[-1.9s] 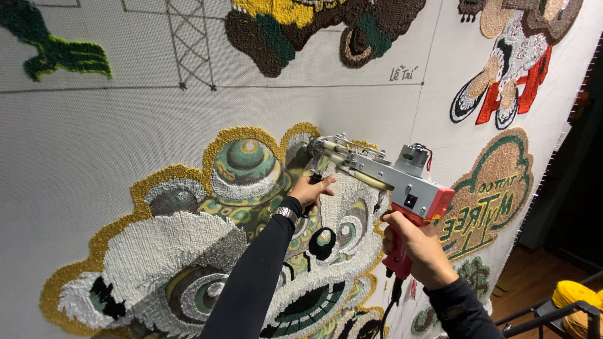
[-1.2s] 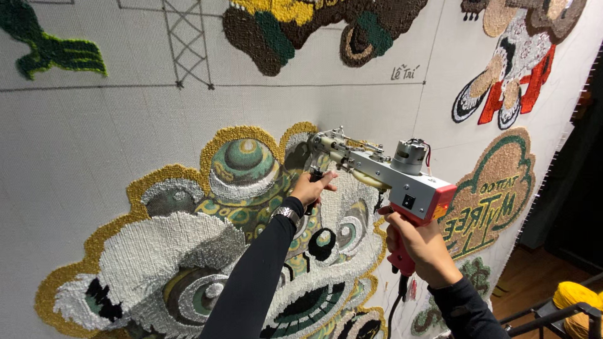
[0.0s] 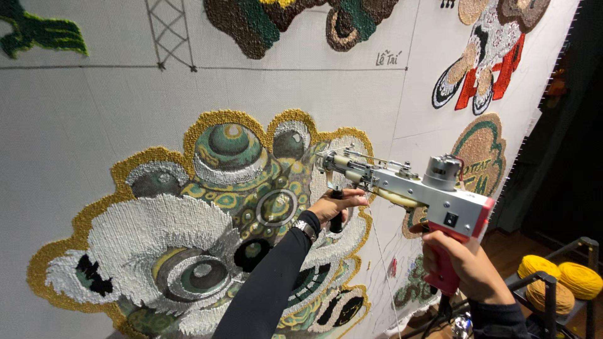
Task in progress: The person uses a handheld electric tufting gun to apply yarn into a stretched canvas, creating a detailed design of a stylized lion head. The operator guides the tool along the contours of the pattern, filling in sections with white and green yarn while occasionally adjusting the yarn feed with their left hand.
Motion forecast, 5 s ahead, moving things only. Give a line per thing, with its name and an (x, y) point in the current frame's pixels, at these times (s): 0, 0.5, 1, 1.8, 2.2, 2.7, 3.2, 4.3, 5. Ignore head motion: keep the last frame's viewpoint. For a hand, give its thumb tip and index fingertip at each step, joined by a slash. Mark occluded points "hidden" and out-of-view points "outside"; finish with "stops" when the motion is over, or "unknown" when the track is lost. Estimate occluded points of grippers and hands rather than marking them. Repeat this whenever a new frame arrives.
red and silver tufting gun: (426, 198) (421, 189) (418, 181) (411, 178) (395, 174) (379, 170) (379, 166) (381, 160) (383, 157)
white yarn strand: (384, 273) (370, 283) (362, 275) (363, 267) hidden hidden hidden hidden hidden
left hand: (362, 201)/(364, 196) (357, 196)/(357, 202) (352, 197)/(352, 202) (349, 187)/(350, 189) (340, 185)/(342, 189) (324, 169)/(328, 176) (322, 163)/(325, 171) (321, 156)/(324, 165) (322, 154)/(325, 162)
right hand: (430, 235)/(429, 244) (429, 223)/(428, 235) (423, 218)/(426, 226) (412, 211)/(404, 216) (395, 207)/(385, 210) (377, 202)/(375, 209) (374, 199)/(373, 204) (374, 193)/(375, 200) (374, 192)/(375, 199)

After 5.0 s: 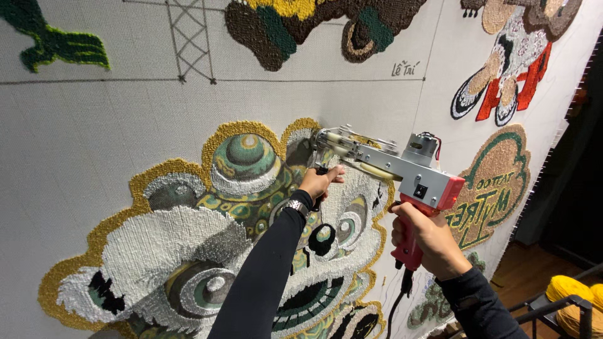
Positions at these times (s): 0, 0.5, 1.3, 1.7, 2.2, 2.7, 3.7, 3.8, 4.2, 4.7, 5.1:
red and silver tufting gun: (403, 171) (414, 175) (445, 202) (437, 198) (430, 196) (437, 197) (433, 197) (431, 194) (429, 195) (403, 187) (401, 186)
left hand: (339, 167)/(341, 176) (350, 180)/(350, 172) (376, 209)/(375, 210) (369, 212)/(368, 213) (362, 215)/(361, 216) (362, 206)/(366, 208) (359, 207)/(365, 206) (361, 204)/(363, 207) (363, 201)/(359, 208) (345, 190)/(344, 198) (342, 185)/(342, 193)
right hand: (397, 209)/(398, 215) (412, 214)/(404, 214) (453, 241)/(448, 248) (444, 237)/(443, 246) (435, 233)/(434, 241) (440, 235)/(439, 243) (436, 233)/(427, 236) (432, 232)/(421, 234) (429, 232)/(423, 237) (401, 223)/(396, 226) (395, 221)/(395, 226)

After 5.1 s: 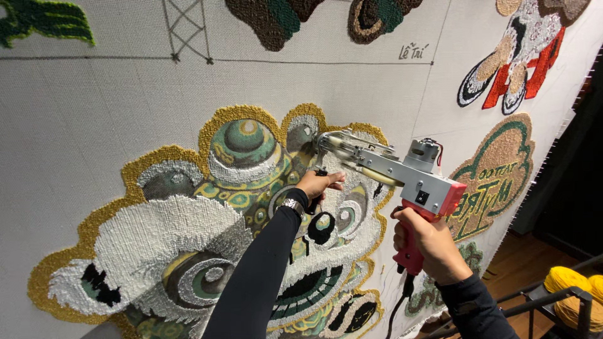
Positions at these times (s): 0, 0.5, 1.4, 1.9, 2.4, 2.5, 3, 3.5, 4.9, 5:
red and silver tufting gun: (405, 176) (405, 171) (412, 163) (417, 166) (459, 193) (461, 197) (452, 196) (447, 192) (412, 179) (409, 179)
left hand: (342, 173)/(342, 182) (341, 166)/(342, 178) (344, 157)/(343, 168) (347, 160)/(344, 167) (382, 186)/(384, 186) (383, 191)/(384, 192) (373, 197)/(374, 202) (369, 199)/(368, 204) (352, 183)/(351, 190) (350, 183)/(351, 189)
right hand: (399, 213)/(398, 218) (402, 207)/(398, 212) (406, 199)/(401, 206) (411, 204)/(408, 214) (465, 234)/(449, 236) (469, 240)/(447, 235) (455, 238)/(453, 246) (449, 233)/(449, 241) (412, 218)/(402, 218) (410, 216)/(401, 217)

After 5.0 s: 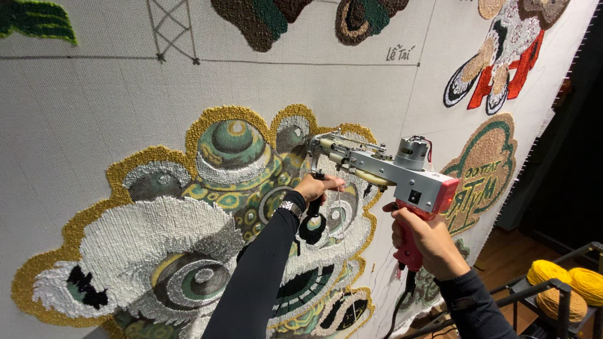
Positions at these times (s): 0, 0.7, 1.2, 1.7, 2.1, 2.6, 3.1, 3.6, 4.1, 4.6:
red and silver tufting gun: (398, 176) (393, 174) (396, 163) (396, 159) (395, 161) (409, 166) (448, 192) (446, 210) (417, 200) (324, 219)
left hand: (341, 181)/(342, 187) (333, 173)/(338, 173) (333, 163)/(336, 167) (331, 158)/(336, 160) (331, 157)/(336, 160) (345, 168)/(347, 163) (372, 186)/(375, 186) (360, 221)/(367, 222) (351, 246)/(360, 249) (282, 269)/(294, 267)
right hand: (398, 212)/(390, 213) (392, 209)/(389, 215) (392, 198)/(386, 201) (393, 195)/(391, 200) (391, 196)/(387, 199) (407, 205)/(406, 211) (450, 231)/(441, 235) (473, 245)/(446, 244) outside outside

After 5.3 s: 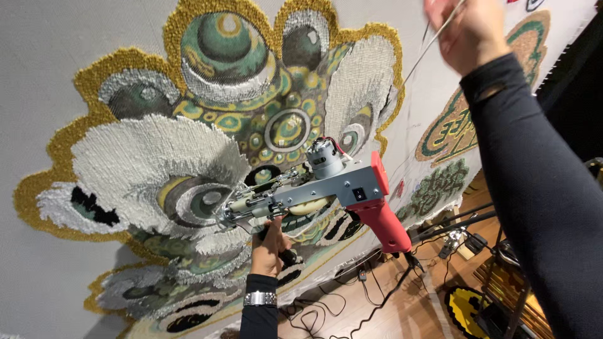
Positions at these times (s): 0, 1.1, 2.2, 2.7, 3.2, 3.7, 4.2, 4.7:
red and silver tufting gun: (330, 189) (426, 204) (437, 210) (439, 213) (440, 216) (445, 210) (475, 151) (492, 102)
white yarn strand: (435, 38) hidden (361, 280) (362, 280) (363, 281) (358, 265) (361, 230) (372, 190)
left hand: (275, 221)/(278, 226) (348, 226)/(349, 234) (359, 232)/(362, 236) (361, 238)/(361, 245) (360, 242)/(359, 254) (368, 221)/(357, 237) (384, 151)/(367, 159) (383, 102)/(365, 125)
right hand: outside (445, 214)/(433, 226) (456, 218)/(440, 228) (459, 223)/(446, 229) (459, 226)/(444, 236) (458, 226)/(439, 229) (480, 183)/(463, 186) (500, 138)/(485, 145)

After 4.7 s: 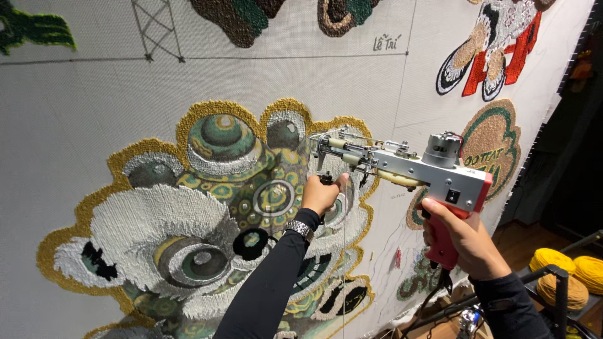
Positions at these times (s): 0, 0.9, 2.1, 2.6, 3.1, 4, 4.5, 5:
red and silver tufting gun: (427, 176) (418, 162) (385, 161) (367, 169) (366, 164) (368, 157) (364, 157) (358, 160)
white yarn strand: (344, 254) (335, 246) (296, 261) (295, 239) (292, 234) (291, 227) hidden hidden
left hand: (347, 176)/(334, 195) (344, 168)/(335, 185) (328, 165)/(317, 181) (302, 160)/(289, 168) (300, 155)/(285, 164) (300, 148)/(286, 158) stops
right hand: (429, 205)/(424, 211) (419, 188)/(413, 199) (383, 189)/(382, 195) (355, 202)/(359, 205) (354, 196)/(354, 201) (355, 190)/(357, 196) stops

